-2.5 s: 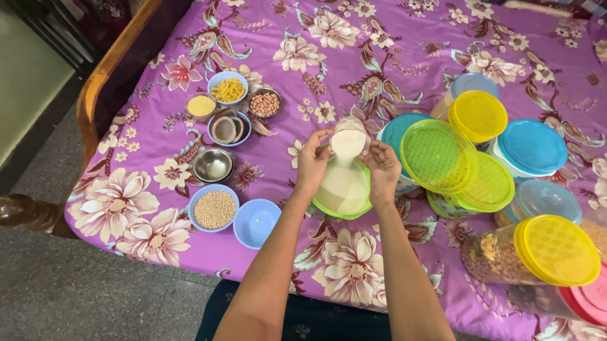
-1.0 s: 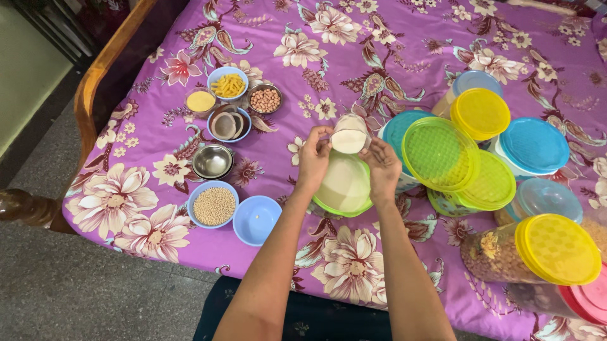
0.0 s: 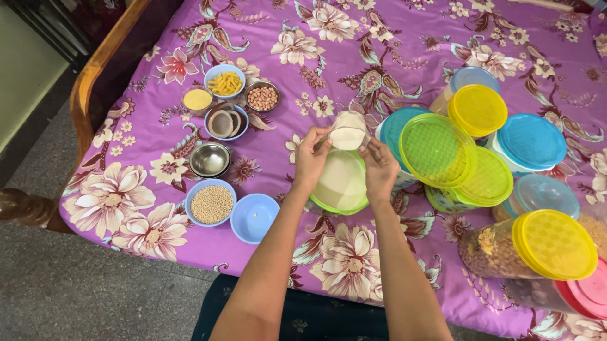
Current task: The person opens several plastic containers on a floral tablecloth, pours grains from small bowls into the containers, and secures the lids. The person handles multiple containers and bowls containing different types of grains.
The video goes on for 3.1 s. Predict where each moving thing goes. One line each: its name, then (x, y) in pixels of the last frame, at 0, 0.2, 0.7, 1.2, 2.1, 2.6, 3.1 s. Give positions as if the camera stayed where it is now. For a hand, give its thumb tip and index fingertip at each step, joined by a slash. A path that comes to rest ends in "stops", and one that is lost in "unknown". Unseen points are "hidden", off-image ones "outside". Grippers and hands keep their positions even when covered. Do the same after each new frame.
left hand: (331, 139)/(331, 131) (332, 139)/(332, 132) (333, 142)/(329, 138) stops

